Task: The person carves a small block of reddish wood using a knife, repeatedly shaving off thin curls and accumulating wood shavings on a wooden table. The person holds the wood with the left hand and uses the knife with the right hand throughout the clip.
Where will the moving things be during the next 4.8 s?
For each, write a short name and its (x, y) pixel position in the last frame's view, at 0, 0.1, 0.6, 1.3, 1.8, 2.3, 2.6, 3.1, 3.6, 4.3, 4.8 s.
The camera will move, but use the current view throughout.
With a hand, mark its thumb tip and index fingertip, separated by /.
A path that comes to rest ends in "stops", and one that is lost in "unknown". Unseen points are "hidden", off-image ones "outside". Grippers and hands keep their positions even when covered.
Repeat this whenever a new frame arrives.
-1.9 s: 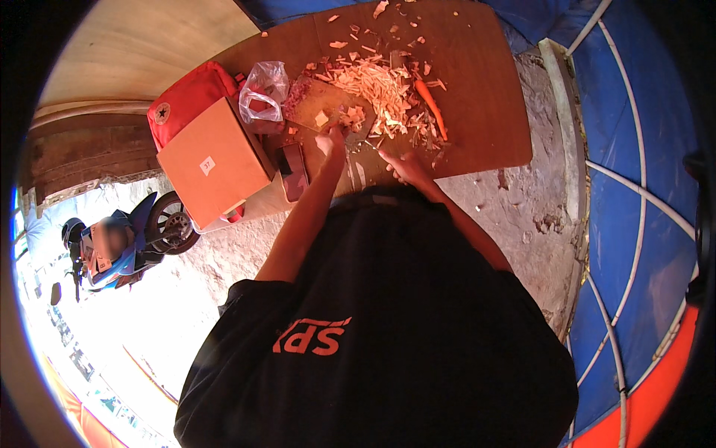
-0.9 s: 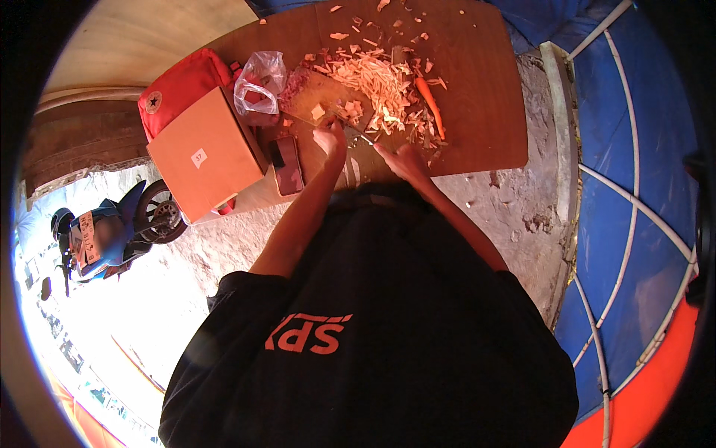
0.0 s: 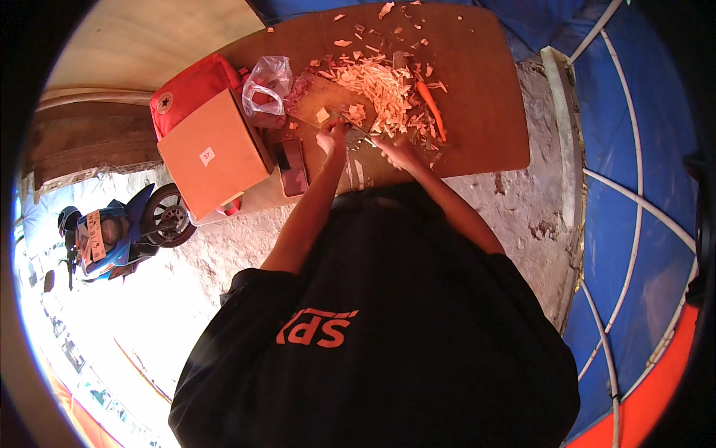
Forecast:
right hand: (375, 141)/(388, 158) (384, 149)/(397, 166) (374, 139)/(389, 159) (378, 147)/(393, 168) (377, 149)/(397, 167) (377, 145)/(397, 164) (374, 142)/(396, 160) (371, 139)/(390, 152) (376, 147)/(387, 165) (369, 148)/(381, 167) (368, 144)/(376, 169)

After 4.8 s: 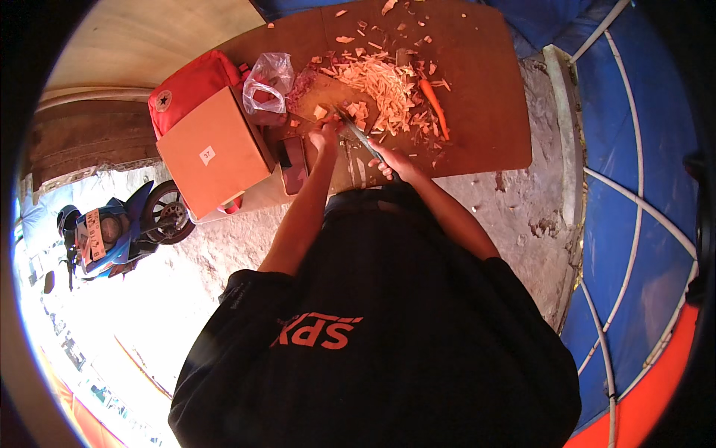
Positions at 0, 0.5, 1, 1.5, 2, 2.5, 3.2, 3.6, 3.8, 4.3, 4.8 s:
broad-bladed knife with dark handle: (360, 134) (356, 125) (389, 122) (370, 136) (367, 130) (368, 137) stops
small reddish wood block: (339, 125) (339, 119) (361, 140) (351, 141) (336, 117) (344, 121) (337, 120) (341, 117) stops
left hand: (333, 116)/(333, 117) (334, 117)/(338, 115) (361, 144)/(360, 137) (352, 144)/(351, 138) (340, 118)/(335, 112) (350, 122)/(343, 115) (339, 119)/(334, 117) (342, 117)/(337, 117) (342, 117)/(343, 117) stops
right hand: (371, 142)/(378, 167) (364, 131)/(383, 150) (401, 134)/(405, 156) (386, 145)/(397, 164) (385, 137)/(395, 154) (386, 145)/(394, 162) (384, 149)/(394, 165) (385, 147)/(392, 163) (384, 147)/(392, 165) (385, 145)/(390, 166) (382, 151)/(384, 171)

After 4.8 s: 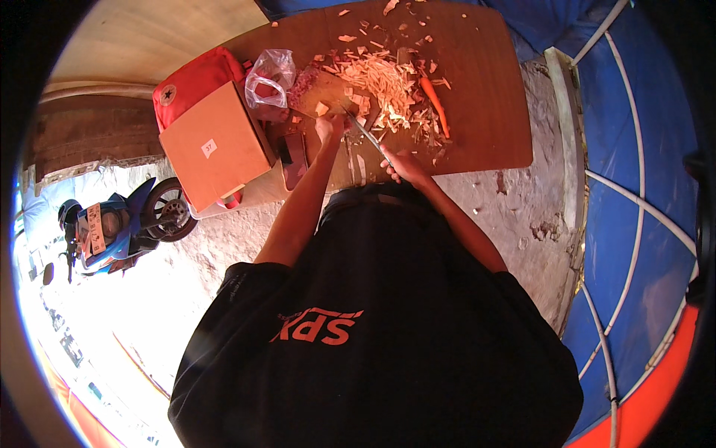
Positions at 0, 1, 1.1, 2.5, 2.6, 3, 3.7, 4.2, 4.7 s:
left hand: (342, 113)/(346, 118) (342, 118)/(346, 121) (343, 119)/(346, 121) (348, 122)/(352, 124) (345, 121)/(349, 123) (343, 120)/(345, 123) (345, 114)/(343, 114) (345, 133)/(346, 117) (342, 136)/(346, 117)
right hand: (382, 147)/(384, 168) (368, 154)/(374, 173) (369, 153)/(375, 174) (363, 139)/(375, 159) (363, 138)/(375, 159) (371, 147)/(384, 164) (377, 136)/(386, 154) (376, 143)/(390, 165) (370, 150)/(382, 171)

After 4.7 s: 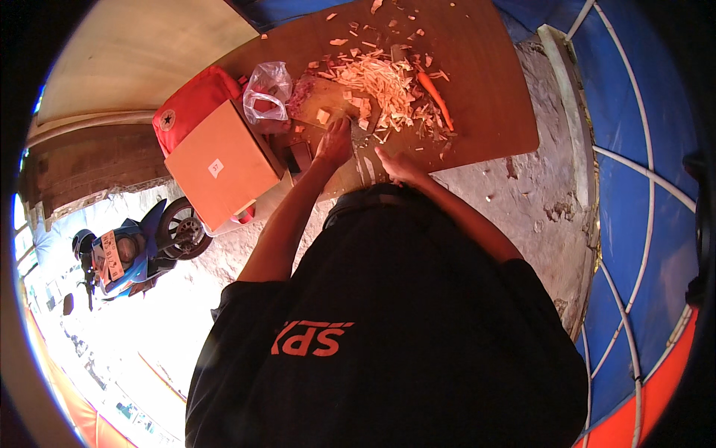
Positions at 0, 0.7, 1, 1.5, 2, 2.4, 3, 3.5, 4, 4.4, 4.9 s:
right hand: (376, 151)/(391, 170) (378, 141)/(396, 164) (379, 143)/(395, 166) (375, 147)/(392, 159) (382, 157)/(389, 156) (378, 145)/(396, 160) (374, 149)/(386, 162) (385, 149)/(402, 166) (375, 146)/(389, 163) (378, 150)/(391, 167) (373, 143)/(389, 156)

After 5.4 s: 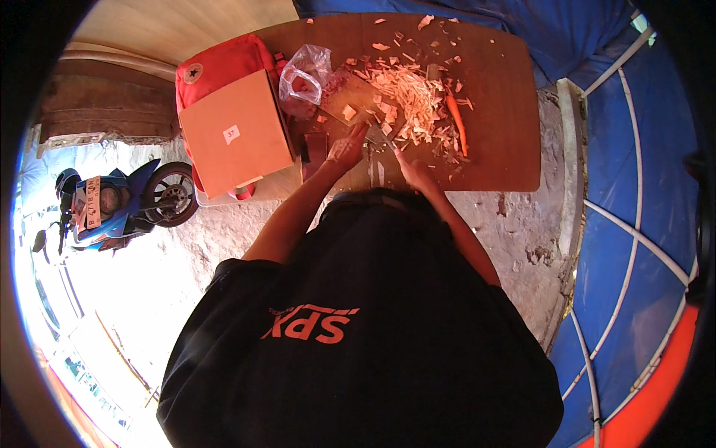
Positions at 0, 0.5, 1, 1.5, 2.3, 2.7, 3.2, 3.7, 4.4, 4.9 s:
broad-bladed knife with dark handle: (381, 137) (383, 140) (386, 135) (385, 137) (380, 149) (378, 148) (380, 131) (411, 143) (382, 134) (397, 131)
small reddish wood block: (365, 128) (365, 128) (356, 126) (364, 124) (362, 126) (360, 128) (361, 128) (382, 129) (341, 130) (358, 126)
left hand: (358, 146)/(365, 127) (358, 148)/(367, 128) (353, 144)/(357, 126) (363, 121)/(363, 125) (365, 115)/(362, 123) (361, 119)/(361, 125) (363, 117)/(364, 126) (383, 132)/(376, 130) (343, 131)/(338, 133) (358, 127)/(356, 128)
right hand: (397, 150)/(410, 172) (394, 152)/(407, 182) (400, 152)/(409, 178) (397, 152)/(406, 184) (385, 161)/(391, 183) (384, 159)/(392, 183) (388, 137)/(398, 164) (415, 167)/(423, 175) (402, 145)/(412, 165) (417, 139)/(422, 162)

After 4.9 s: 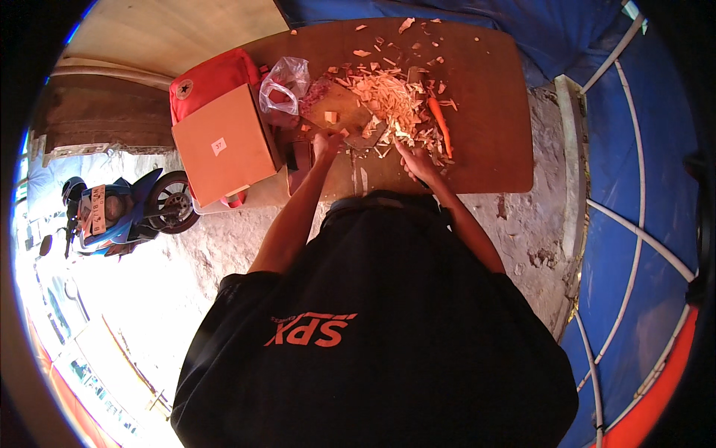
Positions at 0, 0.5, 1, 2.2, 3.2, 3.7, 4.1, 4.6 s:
left hand: (343, 134)/(342, 135) (352, 137)/(351, 128) (355, 151)/(358, 130) stops
right hand: (398, 144)/(405, 166) (388, 158)/(400, 179) (382, 163)/(394, 181) (379, 157)/(395, 178) (376, 152)/(391, 174) stops

